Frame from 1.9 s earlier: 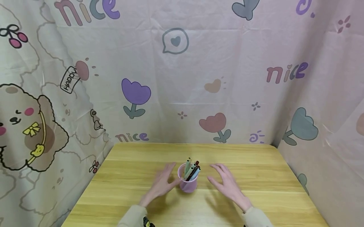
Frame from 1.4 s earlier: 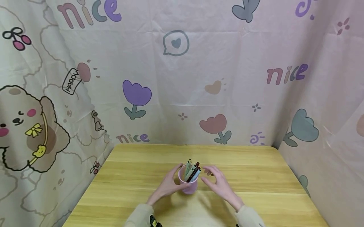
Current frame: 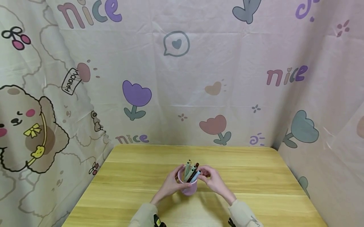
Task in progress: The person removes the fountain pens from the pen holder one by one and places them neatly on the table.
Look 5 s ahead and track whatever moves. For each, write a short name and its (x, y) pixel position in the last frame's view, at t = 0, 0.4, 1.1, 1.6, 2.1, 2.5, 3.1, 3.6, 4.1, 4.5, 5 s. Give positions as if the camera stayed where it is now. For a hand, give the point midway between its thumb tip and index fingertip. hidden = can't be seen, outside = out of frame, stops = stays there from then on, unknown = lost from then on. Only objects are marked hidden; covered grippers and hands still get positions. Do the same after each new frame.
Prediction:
light blue fountain pen: (195, 178) (196, 177) (200, 174) (208, 169) (211, 167) (214, 169) (217, 177) (215, 184) (213, 188) stops
right hand: (193, 176) (195, 175) (205, 168) (215, 162) (215, 163) (214, 167) (216, 170) (212, 175) (209, 180) (209, 182) (209, 184)

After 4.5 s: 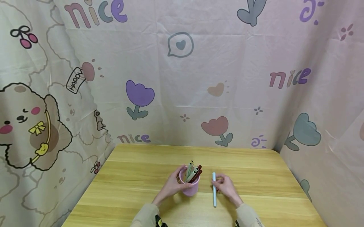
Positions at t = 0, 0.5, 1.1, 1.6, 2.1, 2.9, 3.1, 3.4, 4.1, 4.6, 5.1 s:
right hand: (210, 183) (210, 185) (209, 186) (209, 186) (209, 186) (210, 186) (209, 186) (209, 186) (210, 185) (211, 180) (207, 176)

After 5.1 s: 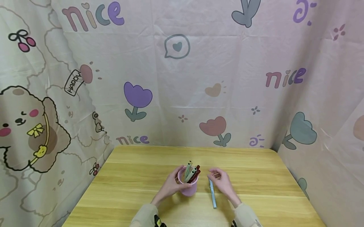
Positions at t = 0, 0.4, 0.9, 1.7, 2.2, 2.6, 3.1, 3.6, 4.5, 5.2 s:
pale green fountain pen: (189, 177) (189, 177) (189, 177) (189, 177) (190, 178) (190, 178) (192, 175) (196, 173) (210, 164) (222, 173)
right hand: (205, 176) (200, 174) (192, 174) (187, 175) (187, 178) (189, 177) (194, 173) (201, 168) (218, 158) (221, 159)

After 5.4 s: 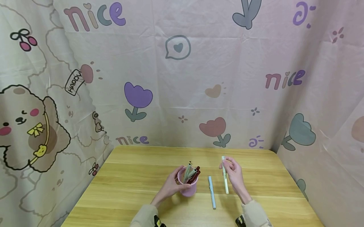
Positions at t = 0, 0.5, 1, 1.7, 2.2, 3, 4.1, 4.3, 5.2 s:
pale green fountain pen: (225, 175) (226, 179) (224, 182) (223, 186) (222, 188) (220, 190) (219, 192) stops
right hand: (220, 161) (221, 166) (220, 170) (218, 174) (217, 176) (214, 180) (212, 184) stops

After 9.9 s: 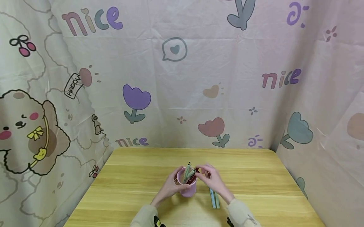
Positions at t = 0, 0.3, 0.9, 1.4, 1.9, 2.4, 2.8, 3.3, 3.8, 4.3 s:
pale green fountain pen: (189, 176) (189, 176) (189, 176) (190, 175) (192, 171) (199, 165) (205, 159) (213, 159) (221, 164) (223, 170)
right hand: (192, 173) (190, 173) (189, 175) (190, 173) (195, 167) (204, 159) (209, 155) (219, 153) (224, 154) (220, 161)

